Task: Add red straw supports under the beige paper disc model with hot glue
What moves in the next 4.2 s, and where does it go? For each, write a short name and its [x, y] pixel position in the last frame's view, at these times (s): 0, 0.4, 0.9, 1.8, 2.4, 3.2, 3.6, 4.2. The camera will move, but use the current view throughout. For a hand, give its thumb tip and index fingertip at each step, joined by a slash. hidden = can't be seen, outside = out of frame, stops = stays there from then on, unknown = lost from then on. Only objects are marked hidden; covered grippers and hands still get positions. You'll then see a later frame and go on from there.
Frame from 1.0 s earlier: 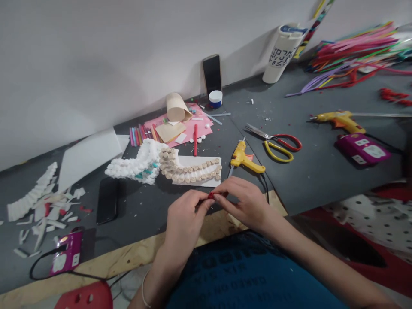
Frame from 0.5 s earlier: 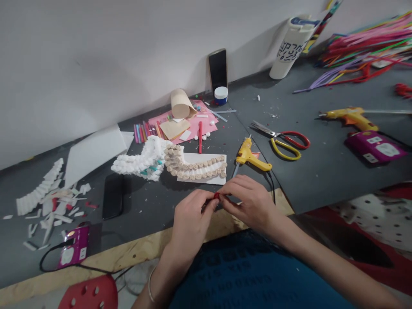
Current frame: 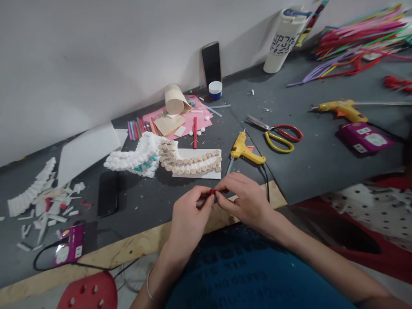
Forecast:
small red paper piece: [212, 192] [213, 206] [214, 223] [216, 221] [215, 221] [219, 214] [219, 211] [216, 207]
left hand: [212, 195]/[215, 196] [213, 207]/[214, 210] [219, 222]/[216, 221] [219, 220]/[217, 221] [223, 221]/[214, 222] [219, 212]/[219, 212] [218, 208]/[217, 211] [217, 206]/[213, 209]
right hand: [218, 190]/[218, 197] [219, 203]/[218, 209] [220, 217]/[220, 221] [223, 219]/[224, 224] [222, 218]/[222, 222] [224, 208]/[224, 211] [226, 206]/[226, 211] [224, 203]/[224, 207]

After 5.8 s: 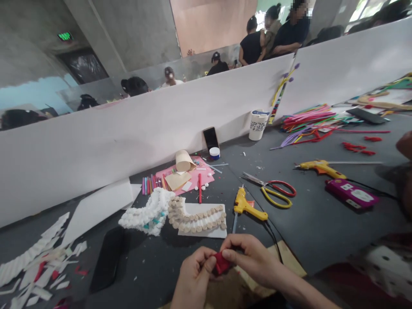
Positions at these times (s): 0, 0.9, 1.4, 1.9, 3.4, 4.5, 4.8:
small red paper piece: [221, 263] [213, 175] [220, 176] [227, 177] stops
long red paper strip: [200, 188] [200, 188] [197, 191] [216, 220] [229, 239] [229, 208] [228, 207]
left hand: [218, 255]/[221, 267] [202, 237]/[201, 262] [198, 240]/[200, 255] [210, 223]/[213, 217] [225, 238]/[225, 250] [217, 224]/[213, 225] [217, 225]/[212, 226]
right hand: [221, 254]/[223, 264] [222, 177]/[215, 177] [199, 188]/[198, 189] [221, 213]/[220, 222] [236, 239]/[234, 241] [274, 193]/[274, 184] unknown

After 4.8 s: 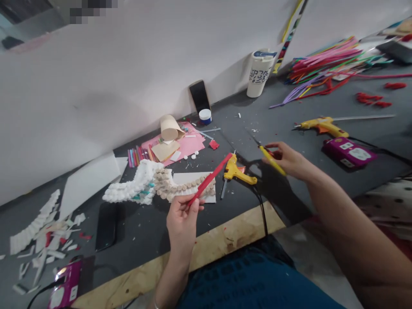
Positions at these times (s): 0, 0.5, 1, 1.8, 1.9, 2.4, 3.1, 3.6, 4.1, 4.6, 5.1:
long red paper strip: [211, 178] [231, 177] [228, 182] [221, 191] [222, 189] [228, 197] [227, 195] [231, 195] [235, 196] [238, 193] [237, 197]
short red paper piece: hidden hidden hidden hidden hidden hidden hidden hidden hidden [213, 221] [205, 216]
scissors with red and yellow handles: [257, 156] [251, 177] [243, 180] [238, 186] [238, 186] [239, 186] [242, 184] [247, 181] [244, 183] [245, 184] [243, 188]
left hand: [198, 197]/[195, 197] [214, 204]/[215, 207] [208, 201]/[208, 209] [207, 205]/[209, 209] [213, 208]/[212, 208] [212, 206]/[211, 219] [220, 211]/[210, 211] [221, 211]/[217, 212] [218, 209]/[219, 217] [225, 215]/[223, 221] [220, 212]/[220, 222]

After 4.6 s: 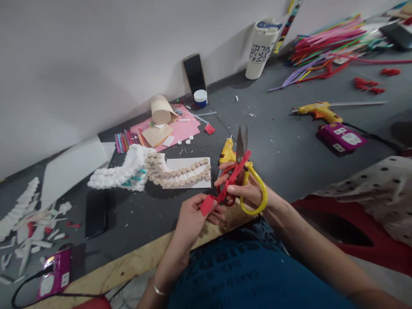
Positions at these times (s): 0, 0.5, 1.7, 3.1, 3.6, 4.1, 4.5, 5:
long red paper strip: [234, 176] [234, 181] [194, 131] stops
short red paper piece: [207, 205] [199, 201] [198, 211] [201, 195] [200, 193] [196, 195] stops
scissors with red and yellow handles: [241, 167] [239, 171] [218, 122] [227, 129] stops
left hand: [220, 199]/[217, 206] [216, 196]/[214, 206] [209, 207]/[206, 209] [204, 196]/[205, 201] [200, 193]/[202, 191] [191, 193]/[197, 191] [190, 195]/[195, 193] [191, 196]/[195, 195]
right hand: [225, 189]/[221, 169] [224, 197]/[220, 179] [220, 128]/[218, 120] [206, 195]/[204, 194] [202, 192]/[206, 194] [201, 194]/[198, 196] [199, 195]/[198, 198] [198, 197]/[197, 199]

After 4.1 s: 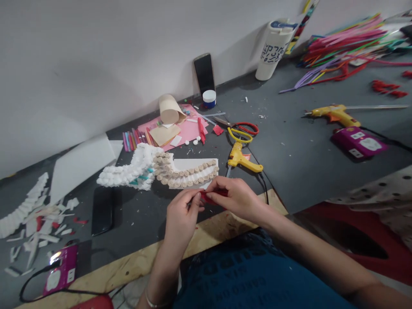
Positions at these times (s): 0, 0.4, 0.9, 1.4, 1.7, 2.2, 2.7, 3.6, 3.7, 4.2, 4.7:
short red paper piece: [206, 197] [206, 198] [207, 200] [205, 199] [205, 196] [209, 200] [213, 196] [210, 208] [211, 208] [209, 206] [208, 206]
left hand: [201, 194]/[206, 192] [200, 195]/[204, 194] [201, 197]/[204, 196] [198, 195]/[202, 194] [199, 195]/[201, 194] [204, 196]/[203, 198] [202, 198]/[194, 203] [201, 198]/[204, 208] [200, 198]/[204, 208] [199, 198]/[203, 202] [198, 199]/[203, 206]
right hand: [211, 196]/[208, 197] [209, 197]/[208, 199] [208, 198]/[207, 200] [209, 197]/[208, 199] [208, 195]/[208, 198] [208, 197]/[209, 199] [220, 194]/[218, 195] [204, 194]/[207, 198] [204, 194]/[206, 197] [204, 193]/[210, 197] [205, 194]/[210, 200]

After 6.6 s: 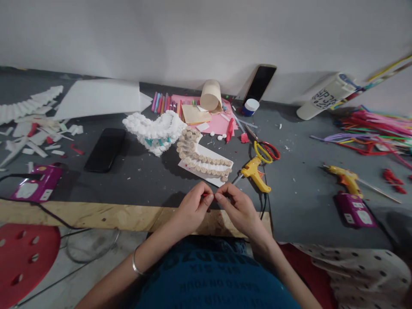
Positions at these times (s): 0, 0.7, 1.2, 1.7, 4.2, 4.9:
short red paper piece: [214, 198] [211, 195] [207, 207] [213, 203] [200, 190] [203, 190]
yellow hot glue gun: [254, 170] [254, 170] [254, 170] [254, 170] [240, 212] [234, 210]
left hand: [214, 194]/[211, 200] [208, 194]/[210, 195] [202, 203]/[207, 209] [212, 206]/[210, 206] [203, 190]/[202, 187] [207, 191]/[204, 189]
right hand: [217, 194]/[218, 199] [214, 194]/[215, 198] [210, 204]/[209, 208] [211, 205]/[213, 203] [230, 223]/[226, 223] [220, 219]/[227, 224]

